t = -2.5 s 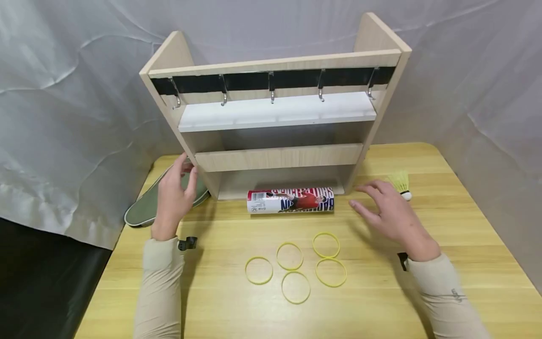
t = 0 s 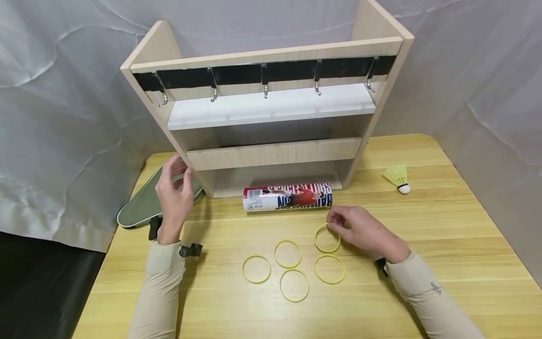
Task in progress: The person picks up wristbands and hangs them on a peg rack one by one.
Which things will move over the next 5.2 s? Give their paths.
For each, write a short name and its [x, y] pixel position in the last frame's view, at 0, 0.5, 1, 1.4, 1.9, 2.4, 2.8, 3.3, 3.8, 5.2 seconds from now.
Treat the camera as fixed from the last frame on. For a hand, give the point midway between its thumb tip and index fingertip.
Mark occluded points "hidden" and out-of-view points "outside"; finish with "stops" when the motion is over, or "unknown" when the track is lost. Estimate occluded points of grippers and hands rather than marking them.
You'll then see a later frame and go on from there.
yellow silicone wristband: [327, 238] [328, 230] [342, 194] [361, 158] [374, 120] [381, 107] [373, 108] [365, 107] stops
right hand: [330, 226] [333, 218] [351, 182] [375, 144] [393, 99] [402, 85] [395, 88] [392, 109] [366, 148] [297, 223]

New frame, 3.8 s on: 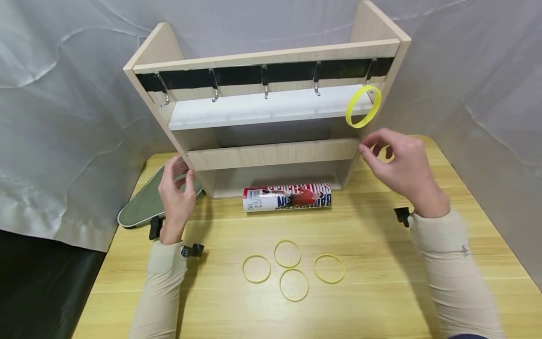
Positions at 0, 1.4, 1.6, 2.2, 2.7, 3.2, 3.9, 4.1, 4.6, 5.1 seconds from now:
yellow silicone wristband: [287, 254] [287, 254] [287, 254] [287, 254] [288, 251] [293, 254] [292, 254] [292, 253] [291, 237] [297, 207]
right hand: [365, 148] [297, 223] [295, 229] [293, 245] [297, 245] [299, 246] [299, 243] [298, 244] [301, 234] [311, 207]

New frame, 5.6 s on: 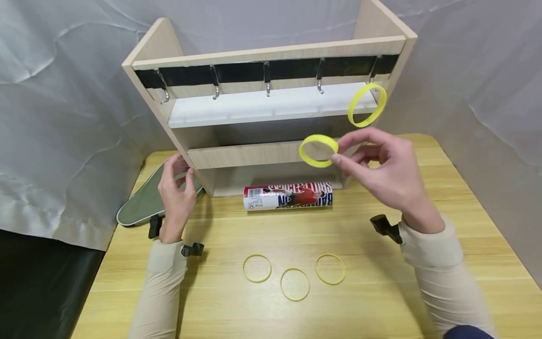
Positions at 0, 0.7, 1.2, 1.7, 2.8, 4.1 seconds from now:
yellow silicone wristband: [319, 151] [327, 104] [329, 106] [324, 108] [320, 107] [320, 107]
right hand: [338, 156] [343, 103] [346, 101] [345, 123] [329, 184] [322, 233]

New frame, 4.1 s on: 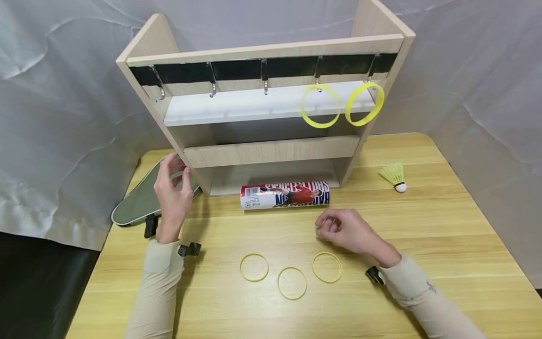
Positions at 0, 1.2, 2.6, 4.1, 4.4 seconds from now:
yellow silicone wristband: [327, 267] [328, 268] [306, 217] [261, 109] [271, 102]
right hand: [319, 232] [325, 255] [314, 210] [282, 104] [284, 96]

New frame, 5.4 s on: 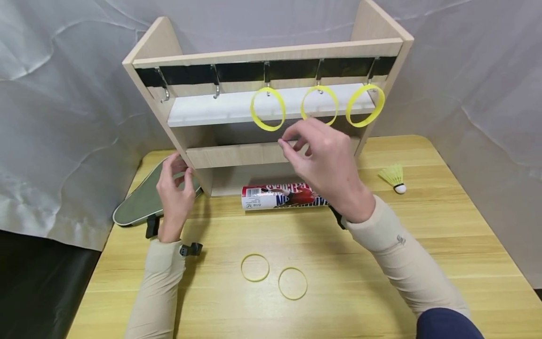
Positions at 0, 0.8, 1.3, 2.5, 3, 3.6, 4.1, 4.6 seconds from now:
yellow silicone wristband: [293, 283] [293, 283] [293, 283] [293, 283] [293, 284] [293, 272] [283, 247] [264, 203]
right hand: [285, 142] [286, 185] [285, 214] [292, 265] [292, 270] [293, 258] [288, 236] [278, 204]

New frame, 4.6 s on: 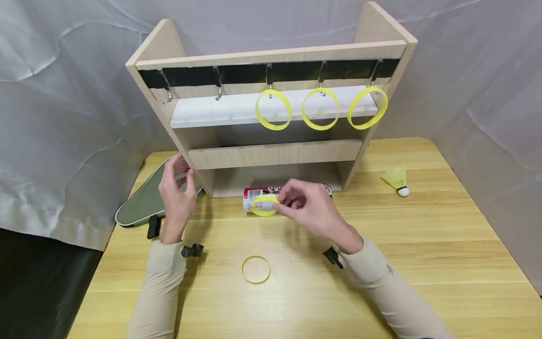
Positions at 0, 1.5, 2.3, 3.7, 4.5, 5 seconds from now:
yellow silicone wristband: [265, 205] [226, 119] [227, 115] [222, 111] stops
right hand: [279, 206] [242, 119] [241, 127] [254, 172] [254, 208] [258, 227]

